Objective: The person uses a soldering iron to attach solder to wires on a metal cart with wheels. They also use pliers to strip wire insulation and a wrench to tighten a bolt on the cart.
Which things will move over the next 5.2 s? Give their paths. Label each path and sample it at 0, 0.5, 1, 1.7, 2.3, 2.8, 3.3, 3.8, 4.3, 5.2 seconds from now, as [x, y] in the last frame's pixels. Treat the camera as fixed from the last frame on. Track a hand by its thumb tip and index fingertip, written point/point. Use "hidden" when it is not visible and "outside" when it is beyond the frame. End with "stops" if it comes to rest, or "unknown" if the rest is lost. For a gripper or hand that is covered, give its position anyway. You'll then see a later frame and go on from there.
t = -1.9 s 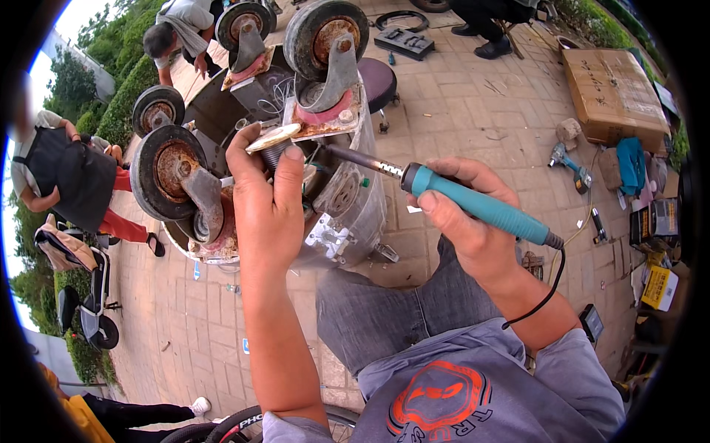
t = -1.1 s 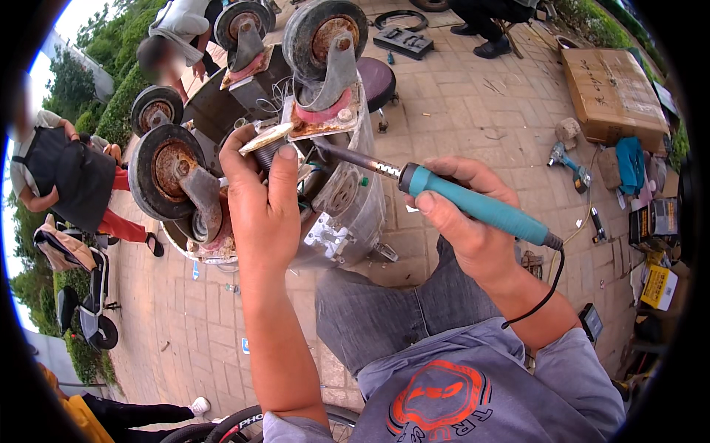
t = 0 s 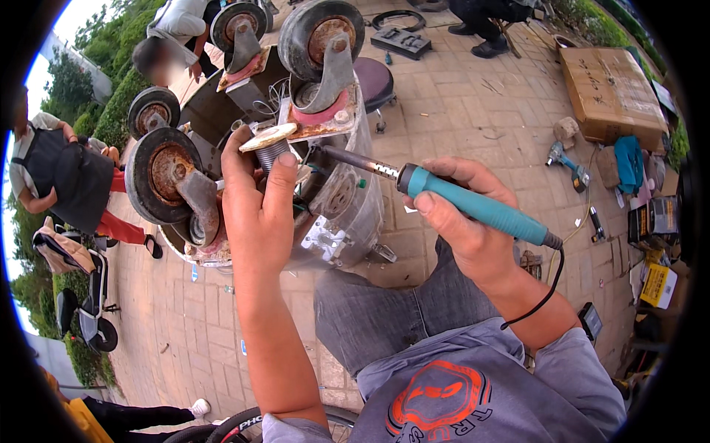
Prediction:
teal soldering iron: [432, 188] [432, 187] [439, 149] [449, 71] [380, 60] [382, 61] [388, 63] [391, 67] [390, 69] [395, 74]

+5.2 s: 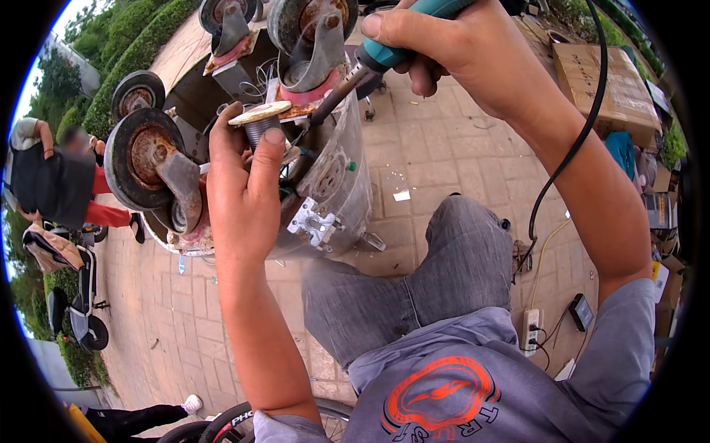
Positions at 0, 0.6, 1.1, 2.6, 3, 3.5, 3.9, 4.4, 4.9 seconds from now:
teal soldering iron: [390, 47] [434, 76] [433, 105] [437, 128] stops
left hand: [272, 129]/[242, 107] [268, 128]/[240, 106] [259, 126]/[232, 107] [258, 130]/[236, 108] stops
right hand: [372, 20]/[390, 49] [418, 58]/[423, 78] [432, 87]/[424, 99] [444, 115]/[430, 118] [445, 115]/[431, 117] [445, 118]/[432, 118] stops

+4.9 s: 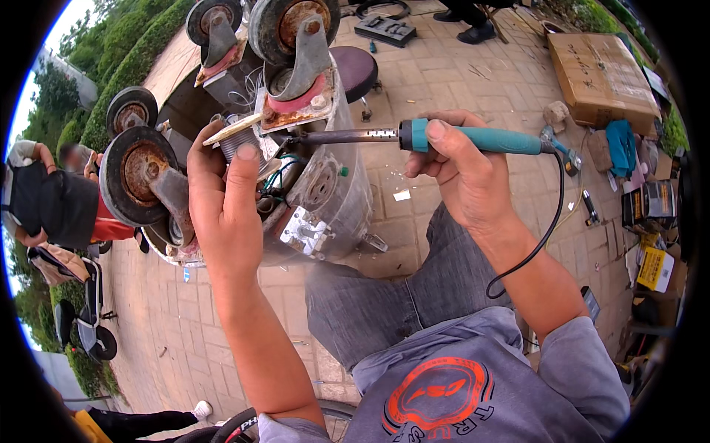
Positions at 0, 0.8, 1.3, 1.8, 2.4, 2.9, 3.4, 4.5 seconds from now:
teal soldering iron: [427, 135] [427, 136] [426, 134] [426, 134] [438, 139] [425, 163] [420, 163] [419, 164]
white spool of solder wire: [240, 142] [240, 141] [240, 140] [240, 139] [226, 150] [231, 147] stops
left hand: [243, 146]/[224, 122] [242, 145]/[224, 122] [244, 143]/[225, 124] [244, 143]/[227, 118] [238, 147]/[239, 132] stops
right hand: [436, 123]/[423, 120] [436, 123]/[422, 120] [432, 122]/[420, 121] [435, 121]/[420, 121] [443, 127]/[432, 123] [417, 177]/[422, 141] [412, 177]/[417, 139] [408, 176]/[415, 140]

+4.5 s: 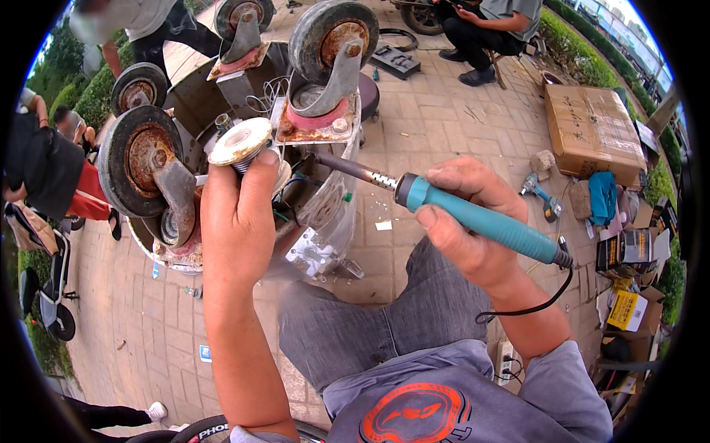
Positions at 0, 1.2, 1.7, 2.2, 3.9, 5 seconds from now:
teal soldering iron: [433, 200] [439, 193] [526, 212] [561, 221] [460, 232] [462, 176]
white spool of solder wire: [246, 152] [248, 146] [281, 134] [262, 140] [252, 147] [245, 156]
left hand: [258, 153]/[258, 134] [269, 151]/[265, 133] [297, 144]/[282, 125] [279, 179]/[273, 155] [278, 147]/[266, 137] [272, 157]/[262, 141]

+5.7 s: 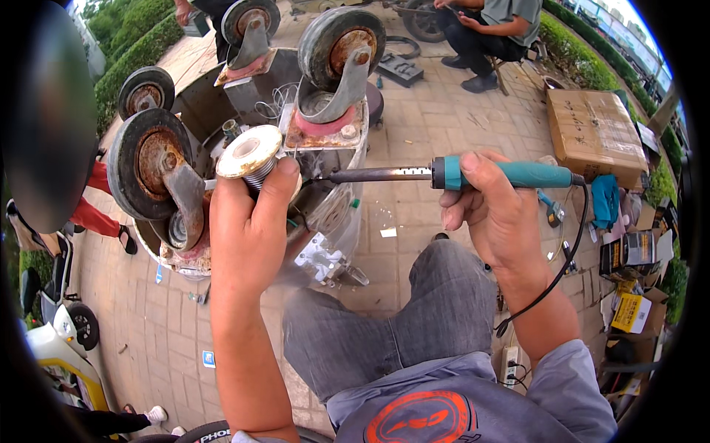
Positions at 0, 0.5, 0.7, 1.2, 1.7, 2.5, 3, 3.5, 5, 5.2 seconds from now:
teal soldering iron: [461, 173] [459, 178] [456, 181] [447, 181] stops
white spool of solder wire: [255, 162] [254, 161] [249, 162] [260, 157] [239, 157] [240, 158] [249, 155] [258, 154] stops
left hand: [282, 160]/[271, 145] [281, 158]/[271, 144] [274, 157]/[267, 147] [287, 154]/[272, 140] [236, 145]/[242, 138] [233, 145]/[239, 136] [270, 152]/[256, 138] [284, 157]/[266, 141] [289, 161]/[274, 151] [285, 158]/[269, 147]
right hand: [471, 154]/[451, 168] [469, 159]/[447, 174] [467, 165]/[446, 173] [456, 167]/[439, 173] [461, 168]/[441, 172] [464, 163]/[441, 174] [464, 164]/[441, 175] [458, 170]/[436, 173] stops

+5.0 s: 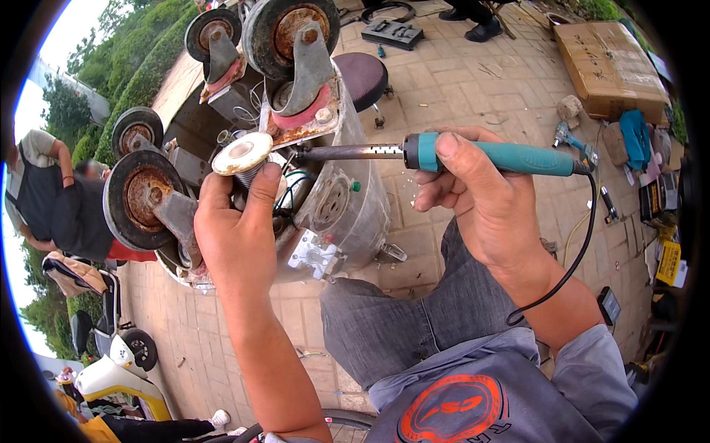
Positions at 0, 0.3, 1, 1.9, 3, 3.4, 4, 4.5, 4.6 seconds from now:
right hand: [448, 135]/[428, 144] [449, 132]/[429, 139] [443, 137]/[424, 142] [444, 137]/[425, 141] [441, 140]/[424, 140] stops

